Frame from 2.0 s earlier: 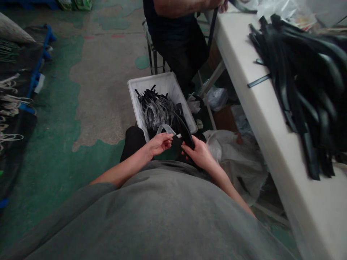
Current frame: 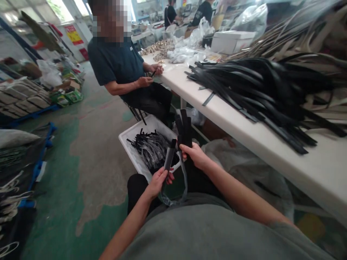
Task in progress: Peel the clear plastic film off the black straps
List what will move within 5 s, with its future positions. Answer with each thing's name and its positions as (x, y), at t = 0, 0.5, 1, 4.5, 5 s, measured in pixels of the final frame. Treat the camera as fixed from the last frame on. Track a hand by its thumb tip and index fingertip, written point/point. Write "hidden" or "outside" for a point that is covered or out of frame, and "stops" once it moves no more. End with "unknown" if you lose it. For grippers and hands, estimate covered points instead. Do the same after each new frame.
bundle of black straps: (185, 134) (182, 146) (216, 145) (240, 183) (261, 172)
clear plastic film sleeve: (175, 201) (181, 181) (173, 192) hidden hidden
black strap: (183, 191) (182, 176) (192, 171) hidden hidden
left hand: (168, 170)/(172, 170) (184, 172)/(187, 176) (165, 168)/(166, 172) (225, 191)/(221, 186) (209, 183)/(211, 181)
right hand: (180, 145)/(175, 144) (177, 157)/(176, 158) (204, 155)/(200, 152) (238, 185)/(238, 184) (248, 176)/(246, 179)

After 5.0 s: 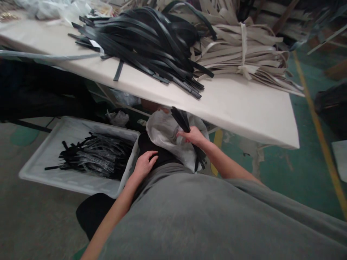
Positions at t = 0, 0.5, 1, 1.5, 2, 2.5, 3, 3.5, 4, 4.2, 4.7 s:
bundle of black straps: (184, 124) (101, 104) (99, 118) (94, 164) (106, 138) (93, 147) (82, 144) (78, 148) (102, 165) (98, 169) (98, 165)
clear plastic film sleeve: (178, 134) (113, 137) (84, 161) (92, 186) (112, 164) (95, 170) (99, 174) (88, 184) (85, 196) (82, 196) (87, 181)
left hand: (157, 156)/(159, 153) (128, 154)/(133, 149) (78, 192)/(81, 194) (78, 171)/(80, 176) (62, 180)/(65, 174) unknown
right hand: (179, 133)/(179, 136) (102, 127)/(104, 130) (92, 129)/(96, 132) (94, 185)/(101, 178) (102, 157)/(108, 157) (94, 161)/(99, 159) (82, 162)/(87, 157) (77, 159)/(88, 161) (107, 180)/(119, 178) (107, 183)/(114, 178) (107, 178)/(109, 176)

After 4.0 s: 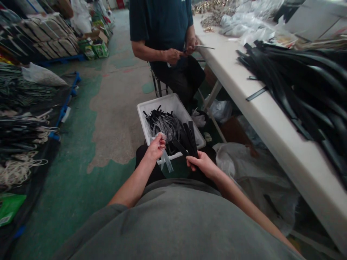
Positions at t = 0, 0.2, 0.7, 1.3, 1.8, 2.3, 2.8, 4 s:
bundle of black straps: (191, 144) (186, 144) (185, 141) (192, 141) (192, 143) (193, 144) (199, 140) (216, 133)
clear plastic film sleeve: (163, 148) (163, 147) (171, 142) (169, 138) (170, 136) (174, 139) (179, 142) (180, 174)
black strap: (179, 147) (176, 146) (179, 147) (183, 147) (185, 148) (187, 148) (189, 149) (190, 174)
left hand: (162, 132)/(161, 137) (165, 134)/(163, 138) (178, 145)/(175, 149) (178, 142)/(172, 145) (178, 137)/(172, 141) unknown
right hand: (186, 156)/(189, 162) (182, 157)/(186, 159) (182, 154)/(183, 153) (189, 153)/(186, 150) (189, 152)/(187, 145) (191, 150)/(187, 143) (194, 152)/(190, 151) (205, 143)/(196, 140)

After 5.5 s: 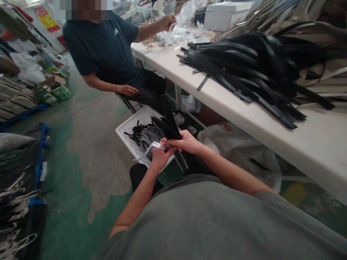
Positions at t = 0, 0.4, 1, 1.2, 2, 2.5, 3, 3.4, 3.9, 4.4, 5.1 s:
bundle of black straps: (172, 129) (185, 124) (175, 139) (177, 134) (165, 131) (165, 130) (165, 130) (173, 144) (174, 148) (173, 148) (170, 149)
clear plastic film sleeve: (176, 155) (180, 174) hidden hidden hidden hidden hidden hidden hidden hidden hidden
clear plastic film sleeve: (152, 147) (165, 162) (122, 138) (139, 145) (164, 152) (165, 149) (161, 149) (146, 148) (147, 147) (148, 148) (147, 151)
black strap: hidden hidden hidden hidden hidden hidden hidden (163, 145) (164, 152) (164, 152) (163, 156)
left hand: (176, 147)/(174, 147) (178, 168)/(175, 171) (129, 130)/(135, 130) (135, 133)/(143, 132) (146, 178)/(158, 178) (171, 156)/(167, 154) (168, 153)/(168, 155) (151, 146)/(153, 148) (150, 146)/(151, 149) (151, 146)/(151, 149) (156, 151)/(155, 154)
right hand: (167, 143)/(163, 141) (178, 134)/(175, 134) (176, 150)/(173, 143) (171, 145)/(168, 142) (159, 144)/(163, 148) (159, 141)/(161, 145) (161, 141)/(164, 144) (175, 150)/(177, 159) (173, 159)/(176, 161) (173, 159)/(176, 162) (171, 160)/(171, 160)

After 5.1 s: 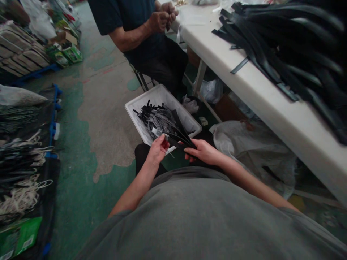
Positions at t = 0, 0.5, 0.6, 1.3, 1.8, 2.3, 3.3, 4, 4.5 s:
bundle of black straps: (184, 136) (186, 134) (185, 136) (189, 130) (187, 147) (183, 142) (191, 143) (189, 136) (183, 151)
clear plastic film sleeve: (158, 134) (165, 136) (165, 138) (137, 95) (167, 145) (166, 137) (168, 139) (177, 141) (177, 142)
black strap: (175, 142) (179, 142) (179, 140) (183, 130) (182, 148) (178, 144) (182, 145) (184, 145) (178, 144)
left hand: (166, 136)/(165, 138) (167, 137)/(167, 141) (170, 140)/(170, 144) (166, 121)/(166, 122) (177, 149)/(177, 152) (180, 149)/(178, 151) (172, 143)/(169, 144) (182, 146)/(179, 148) unknown
right hand: (183, 149)/(182, 149) (183, 147)/(178, 140) (185, 150)/(180, 143) (183, 139)/(186, 146) (187, 158)/(193, 163) (186, 153)/(190, 159) (190, 152)/(195, 158) (190, 146)/(192, 151) (187, 152)/(180, 151)

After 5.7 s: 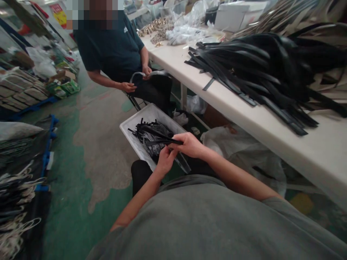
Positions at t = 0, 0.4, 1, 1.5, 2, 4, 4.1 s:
bundle of black straps: hidden (216, 127) (193, 168) (250, 161) (250, 175) (179, 117) (177, 119)
clear plastic film sleeve: (183, 165) (184, 171) (150, 136) hidden hidden hidden hidden
black strap: (183, 165) (192, 157) (150, 136) hidden hidden hidden hidden
clear plastic film sleeve: hidden hidden hidden hidden hidden (173, 144) (173, 152)
left hand: (179, 150)/(179, 149) (183, 168)/(182, 171) (137, 127)/(139, 127) (167, 154)/(168, 153) (183, 157)/(183, 156) unknown

